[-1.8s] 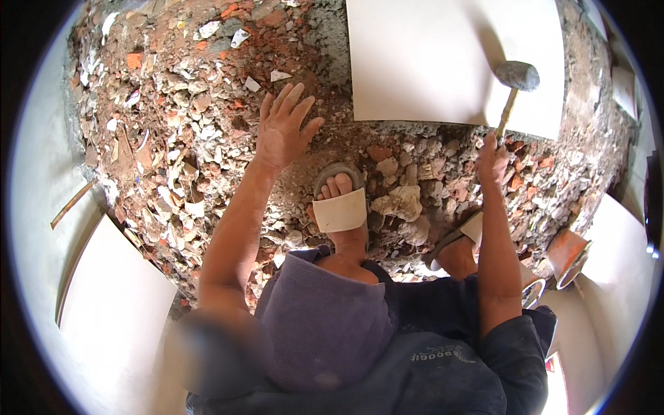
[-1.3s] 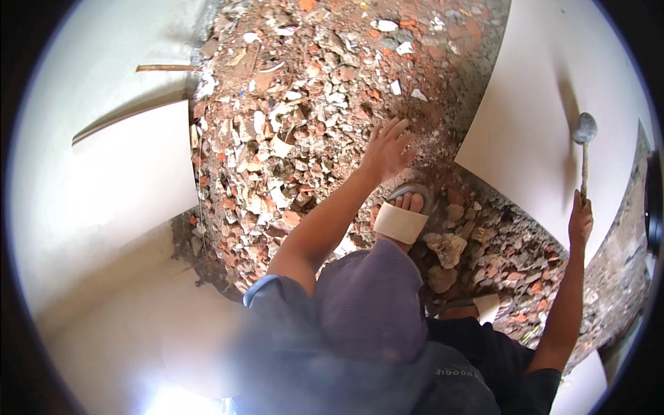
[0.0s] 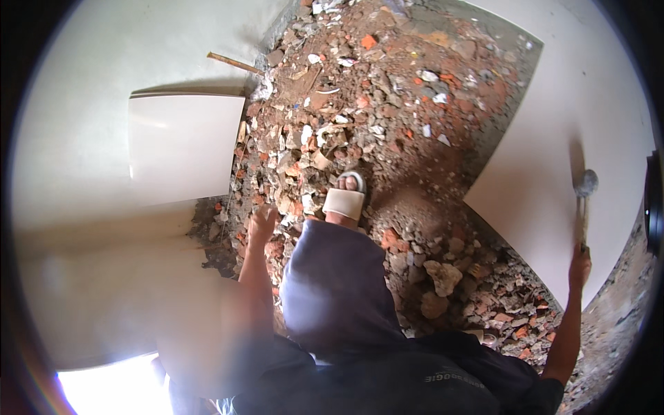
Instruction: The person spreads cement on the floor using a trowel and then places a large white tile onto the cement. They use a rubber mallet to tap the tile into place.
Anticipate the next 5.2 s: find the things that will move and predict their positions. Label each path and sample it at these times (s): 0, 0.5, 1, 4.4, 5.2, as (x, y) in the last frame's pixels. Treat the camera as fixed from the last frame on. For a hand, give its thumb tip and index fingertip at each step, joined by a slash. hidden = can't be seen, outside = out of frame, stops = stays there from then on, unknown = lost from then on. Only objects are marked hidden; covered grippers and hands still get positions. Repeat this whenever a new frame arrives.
rubber mallet with wooden handle: (585, 200) (483, 115) (472, 118) (488, 127) (490, 124)
left hand: (274, 208)/(270, 205) (215, 95)/(214, 94) (212, 54)/(209, 63) (212, 58)/(205, 64) (289, 84)/(291, 85)
right hand: (577, 244)/(582, 244) (505, 144)/(522, 152) (490, 129)/(509, 133) (503, 141)/(523, 145) (500, 139)/(521, 144)

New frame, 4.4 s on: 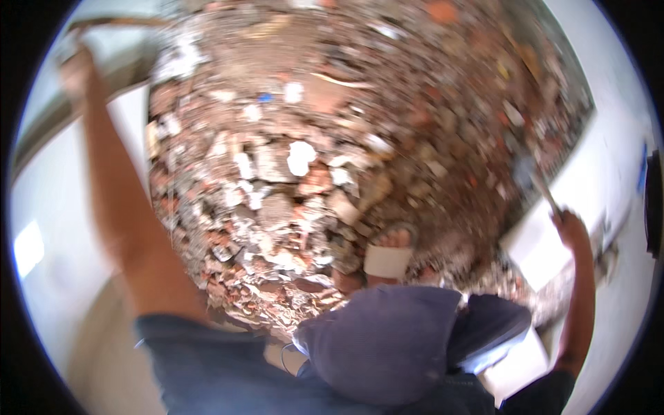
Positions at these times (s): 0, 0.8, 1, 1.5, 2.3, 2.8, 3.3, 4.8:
rubber mallet with wooden handle: (536, 181) (541, 182) (540, 182) (531, 182) (537, 282) (528, 264) (535, 264) (568, 185)
right hand: (552, 219)/(561, 222) (552, 220)/(562, 226) (553, 219)/(563, 223) (542, 223)/(549, 234) (519, 305)/(514, 303) (511, 290)/(509, 287) (519, 288)/(518, 283) (565, 257)/(569, 240)

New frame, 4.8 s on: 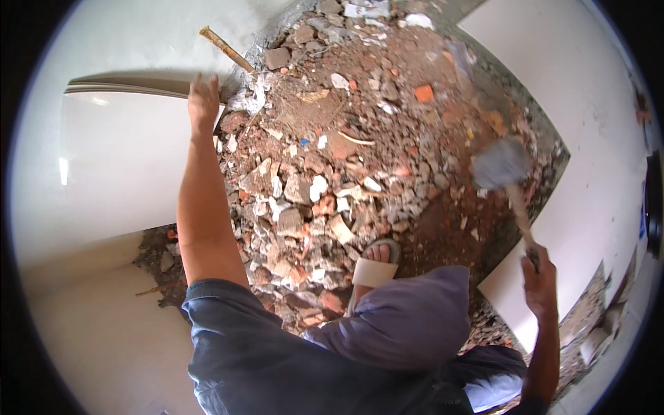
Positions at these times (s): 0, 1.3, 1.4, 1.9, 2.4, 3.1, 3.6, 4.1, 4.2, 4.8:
rubber mallet with wooden handle: (515, 195) hidden hidden (418, 37) (581, 264) (522, 335) (515, 334) stops
left hand: (220, 79)/(203, 75) (214, 35)/(216, 42) (214, 34)/(217, 41) (214, 36)/(214, 42) (290, 157)/(280, 148) (481, 271)/(479, 258) (461, 274)/(460, 267) (461, 275)/(459, 268) (462, 275)/(460, 268) (460, 280)/(460, 267)
right hand: (526, 258)/(529, 246) (218, 38)/(224, 32) (219, 38)/(226, 33) (434, 109)/(441, 99) (552, 320)/(554, 324) (504, 363)/(504, 360) (499, 361)/(499, 354) stops

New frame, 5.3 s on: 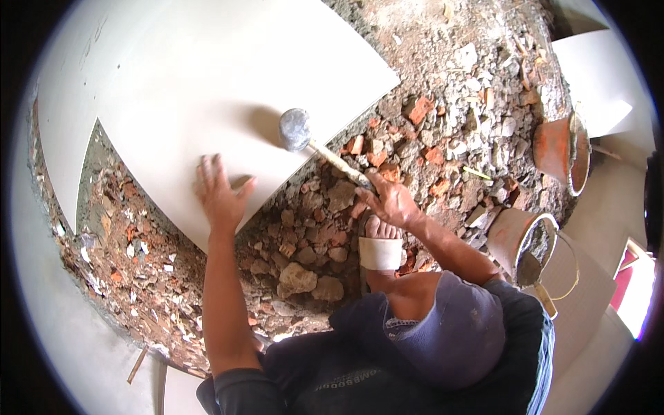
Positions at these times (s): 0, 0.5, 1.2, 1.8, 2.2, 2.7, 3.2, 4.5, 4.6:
rubber mallet with wooden handle: (315, 147) (316, 103) (317, 110) (283, 6) (272, 45) (313, 44) (329, 89) (315, 114) (317, 114)
left hand: (251, 181)/(214, 154) (271, 155)/(228, 126) (235, 195)/(201, 172) (262, 138)/(218, 103) (248, 135)/(217, 105) (156, 352)/(148, 351) (130, 374)/(128, 375) (131, 381)/(132, 383) (131, 381)/(132, 384)
right hand: (361, 192)/(369, 177) (357, 153)/(366, 142) (353, 163)/(365, 141) (317, 62)/(327, 54) (316, 93)/(317, 87) (365, 103)/(380, 92) (386, 190)/(435, 167) (367, 176)/(406, 165) (367, 176)/(405, 164)

